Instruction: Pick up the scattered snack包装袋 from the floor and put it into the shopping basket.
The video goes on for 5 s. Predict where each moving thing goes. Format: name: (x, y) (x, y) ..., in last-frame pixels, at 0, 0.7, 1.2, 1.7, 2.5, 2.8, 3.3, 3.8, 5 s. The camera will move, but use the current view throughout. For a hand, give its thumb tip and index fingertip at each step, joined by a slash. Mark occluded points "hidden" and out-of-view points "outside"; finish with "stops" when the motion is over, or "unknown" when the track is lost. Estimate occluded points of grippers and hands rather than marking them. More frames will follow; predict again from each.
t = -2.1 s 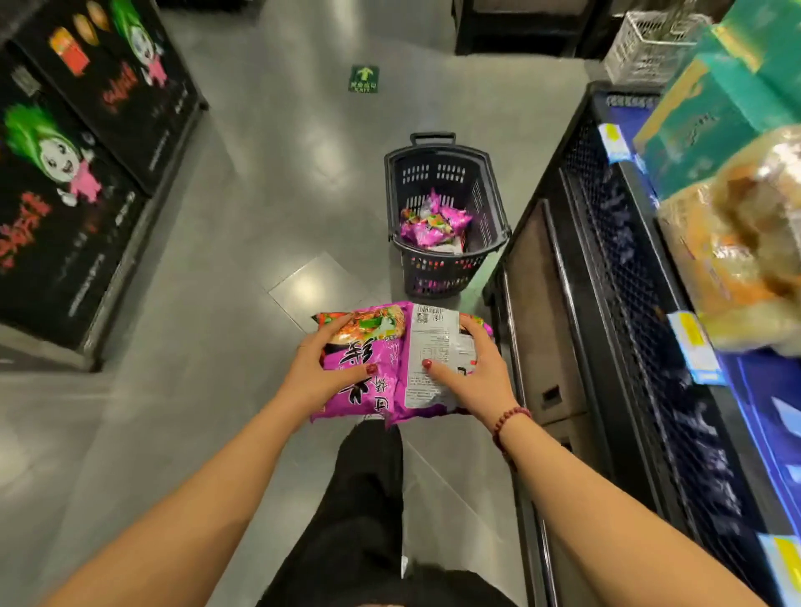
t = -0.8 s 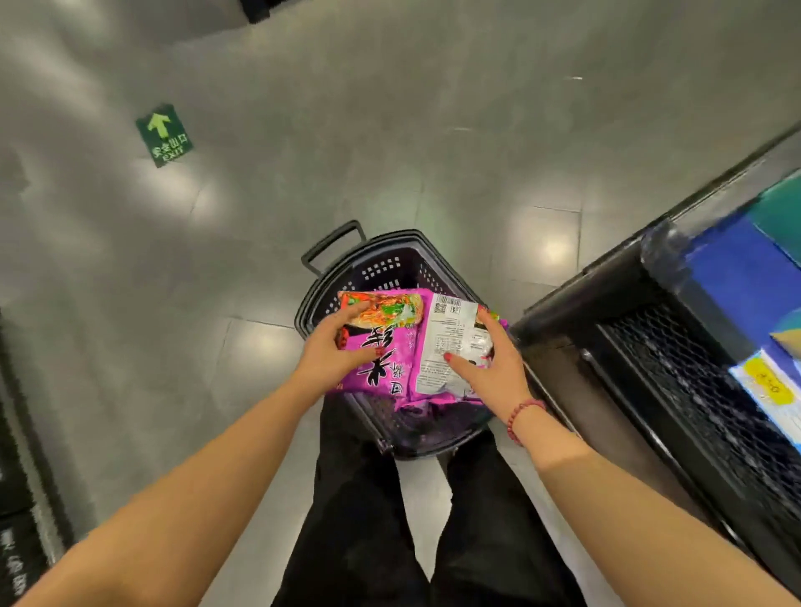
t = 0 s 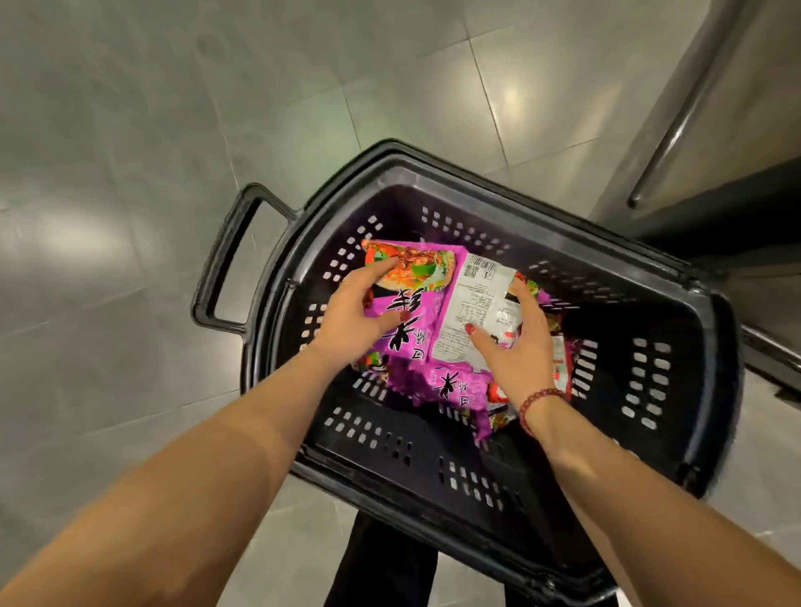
purple noodle packet: (407, 298) (408, 293) (403, 281) (403, 281) hidden hidden hidden hidden hidden
left hand: (400, 318)/(392, 262) (412, 308)/(398, 260) (465, 397)/(491, 312) unknown
right hand: (469, 326)/(509, 280) (467, 318)/(490, 278) (647, 416)/(682, 340) unknown

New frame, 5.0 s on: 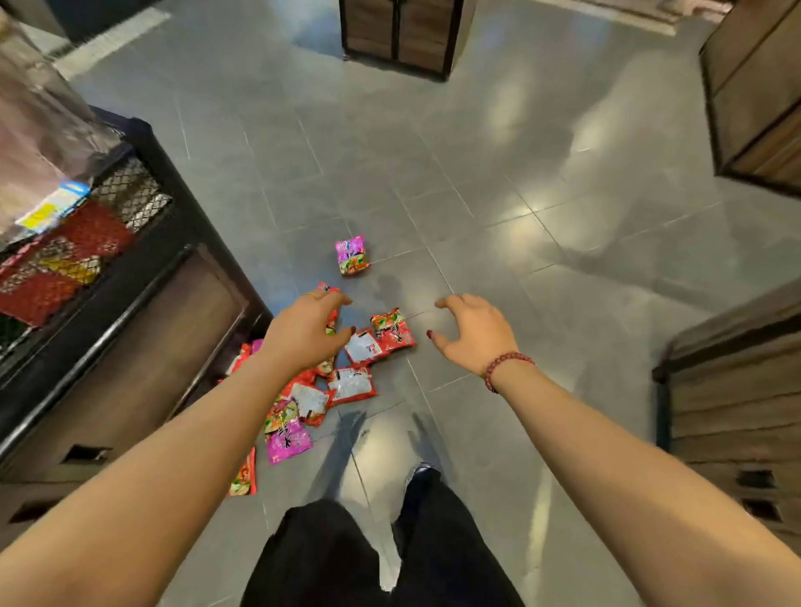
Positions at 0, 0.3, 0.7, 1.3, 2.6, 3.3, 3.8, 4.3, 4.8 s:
red noodle packet with white label: (363, 348) (363, 348) (363, 348) (363, 348) (361, 342) (367, 311) (374, 390) outside outside
red noodle packet: (393, 330) (393, 330) (393, 330) (393, 330) (387, 325) (379, 269) (346, 320) (253, 530) outside
left hand: (350, 327)/(347, 298) (368, 264)/(361, 245) (358, 215)/(349, 203) (352, 285)/(334, 288) (367, 344)/(349, 340) (380, 304)/(349, 322) (385, 383)/(353, 421) outside outside
right hand: (433, 330)/(438, 304) (433, 256)/(434, 236) (412, 208)/(409, 197) (397, 270)/(391, 264) (390, 329)/(380, 313) (387, 271)/(361, 259) (356, 320)/(315, 312) (269, 532)/(198, 558) outside

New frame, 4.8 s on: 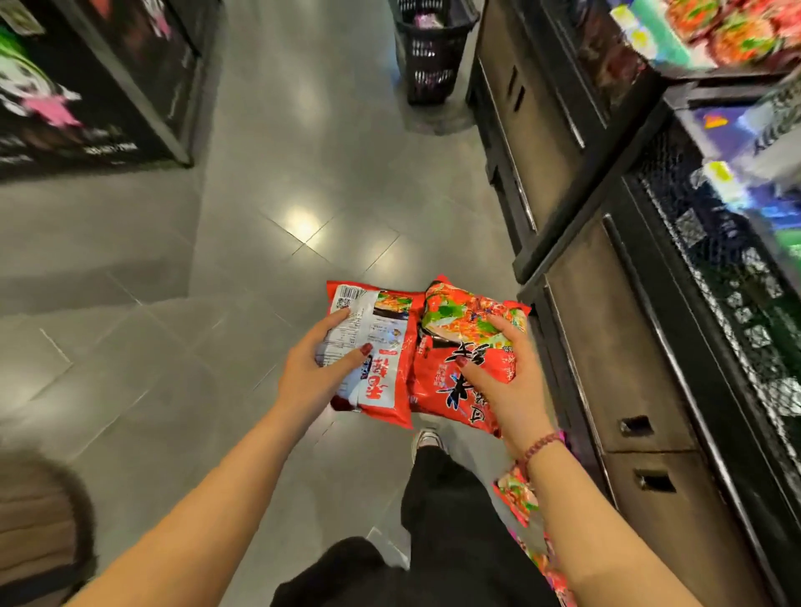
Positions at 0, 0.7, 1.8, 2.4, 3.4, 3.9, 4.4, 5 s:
red noodle packet with white label: (373, 350) (332, 102) outside outside outside (438, 12) (439, 40) (440, 41)
red noodle packet: (466, 355) (399, 99) outside outside outside (446, 18) (443, 57) (444, 61)
left hand: (365, 350)/(352, 315) (329, 99)/(317, 80) outside outside outside (437, 10)/(443, 11) (437, 42)/(448, 38) (437, 41)/(447, 46)
right hand: (461, 361)/(485, 319) (393, 101)/(407, 61) outside outside outside (442, 17)/(455, 13) (439, 54)/(452, 53) (435, 59)/(447, 56)

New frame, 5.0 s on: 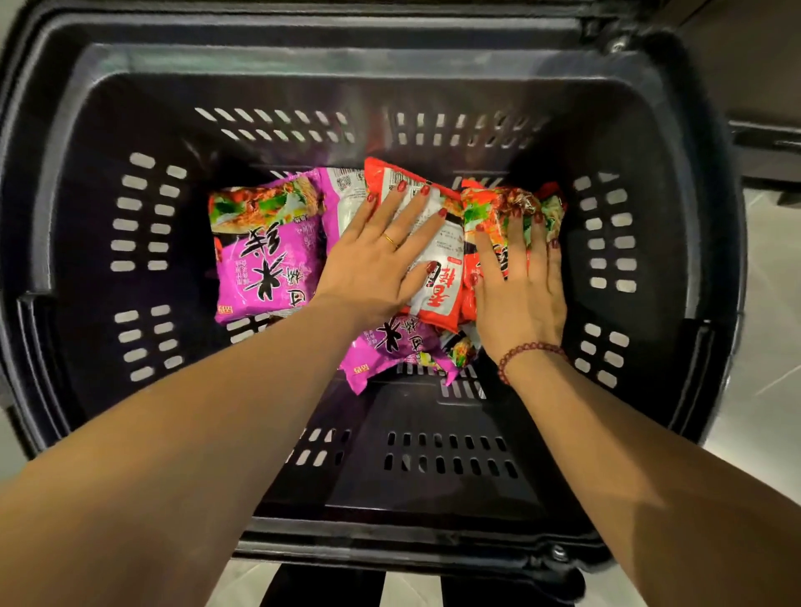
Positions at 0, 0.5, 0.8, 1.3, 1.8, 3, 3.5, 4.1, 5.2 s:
red noodle packet: (507, 248) (538, 263) (538, 263) (538, 263) hidden hidden hidden hidden hidden
left hand: (426, 259)/(431, 211) (431, 312)/(459, 203) unknown
right hand: (484, 282)/(491, 230) (530, 310)/(556, 231) unknown

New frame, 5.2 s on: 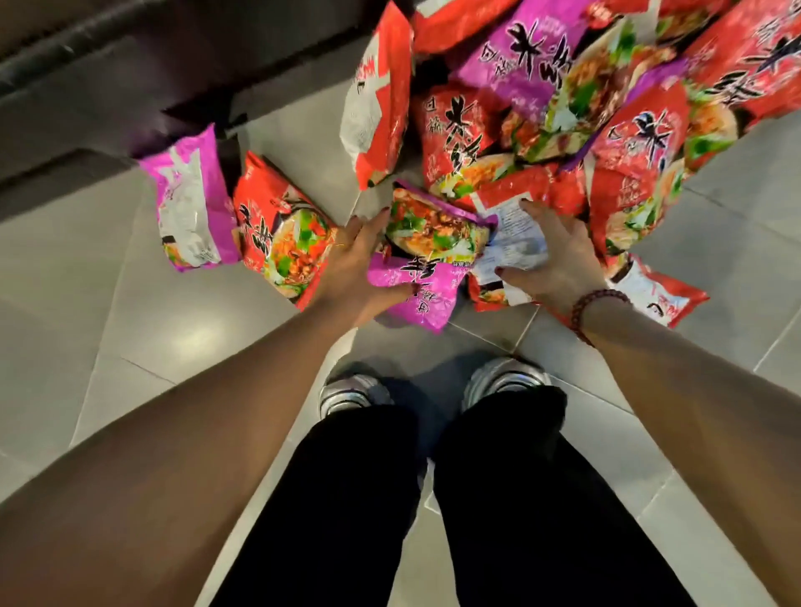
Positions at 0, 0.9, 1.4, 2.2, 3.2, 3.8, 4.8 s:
purple noodle packet: (425, 257) (399, 312) hidden hidden hidden hidden outside
red noodle packet with white label: (511, 238) (528, 277) hidden hidden hidden hidden hidden
left hand: (412, 289)/(385, 210) (406, 341)/(361, 248) unknown
right hand: (500, 271)/(524, 206) (489, 317)/(528, 226) unknown

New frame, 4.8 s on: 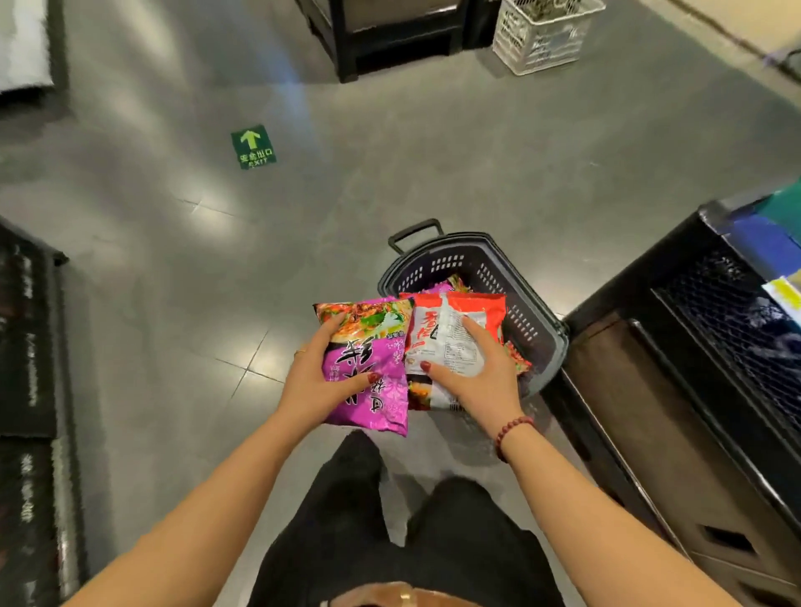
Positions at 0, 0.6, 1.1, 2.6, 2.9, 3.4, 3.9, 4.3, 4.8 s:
purple noodle packet: (365, 363) (424, 239) (448, 254) (424, 313) (421, 314) (421, 314) (421, 314) hidden hidden
red noodle packet with white label: (451, 349) (486, 262) (484, 291) (442, 347) (448, 344) (448, 344) (448, 344) (448, 344) hidden
left hand: (371, 371)/(340, 312) (424, 251)/(423, 205) (446, 259)/(460, 233) (419, 327)/(448, 312) (434, 314)/(457, 303) (486, 280)/(511, 279) (592, 450)/(640, 473) outside outside
right hand: (424, 365)/(461, 317) (462, 258)/(501, 243) (468, 275)/(501, 280) (427, 336)/(456, 323) (440, 331)/(465, 323) (499, 315)/(516, 321) (588, 516)/(630, 557) outside outside

